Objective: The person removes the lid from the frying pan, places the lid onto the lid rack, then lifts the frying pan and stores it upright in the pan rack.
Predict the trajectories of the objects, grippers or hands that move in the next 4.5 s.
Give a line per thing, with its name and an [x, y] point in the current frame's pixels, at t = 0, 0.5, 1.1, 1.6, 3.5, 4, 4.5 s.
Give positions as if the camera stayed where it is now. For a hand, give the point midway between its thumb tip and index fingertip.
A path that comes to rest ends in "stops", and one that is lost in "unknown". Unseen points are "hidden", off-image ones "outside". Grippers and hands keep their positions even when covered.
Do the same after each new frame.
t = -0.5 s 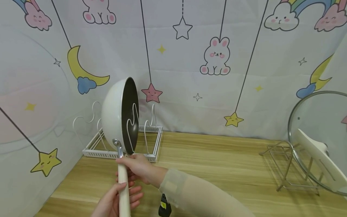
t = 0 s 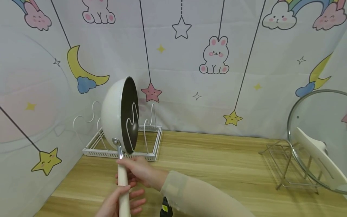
left hand: [134, 181] [132, 184] [134, 189] [134, 192] [137, 206] [139, 212] [143, 216]
right hand: [116, 163] [118, 163] [119, 164] [121, 167] [130, 173] [132, 174] [136, 175]

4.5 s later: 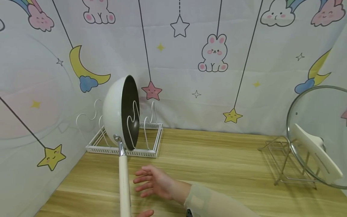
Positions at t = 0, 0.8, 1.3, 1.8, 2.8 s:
left hand: [144, 211] [155, 208] unknown
right hand: [136, 170] [144, 167] [151, 165] [160, 164] unknown

